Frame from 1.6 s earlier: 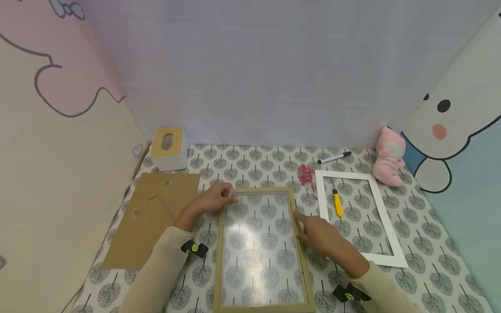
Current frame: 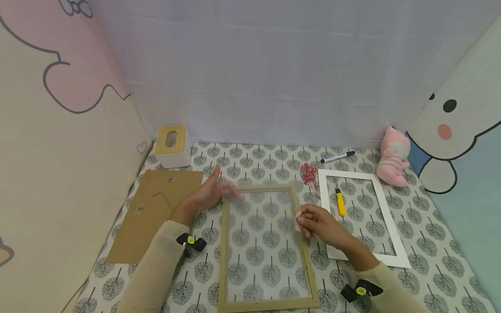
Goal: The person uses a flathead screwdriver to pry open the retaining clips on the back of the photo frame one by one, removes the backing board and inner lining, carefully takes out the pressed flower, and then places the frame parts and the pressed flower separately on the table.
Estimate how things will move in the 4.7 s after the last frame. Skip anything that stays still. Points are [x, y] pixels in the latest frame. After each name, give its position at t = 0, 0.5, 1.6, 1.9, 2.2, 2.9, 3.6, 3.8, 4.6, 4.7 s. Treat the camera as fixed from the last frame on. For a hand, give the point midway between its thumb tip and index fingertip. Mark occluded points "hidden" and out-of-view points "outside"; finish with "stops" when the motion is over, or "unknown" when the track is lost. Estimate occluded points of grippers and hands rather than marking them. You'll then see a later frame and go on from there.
clear plastic pane: [264, 235] [265, 233] [268, 179] [276, 156] [261, 166] [250, 163] stops
left hand: [228, 182] [229, 187] [234, 194] stops
right hand: [296, 220] [296, 219] [303, 181] [312, 173] [292, 177] [261, 175] [257, 178] [259, 178] [291, 199] [293, 199]

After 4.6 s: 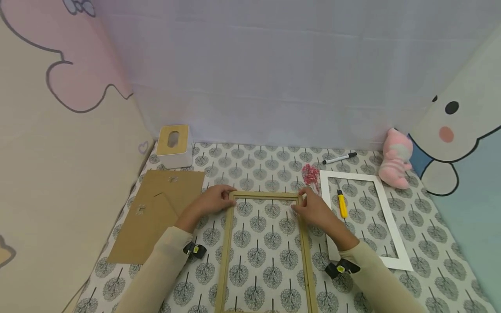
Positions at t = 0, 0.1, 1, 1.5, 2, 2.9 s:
wooden photo frame: [266, 253] [266, 253] [265, 246] [261, 241] [255, 238] [256, 238]
left hand: [236, 197] [236, 196] [232, 189] [229, 184] stops
right hand: [293, 200] [295, 200] [295, 193] [290, 190] stops

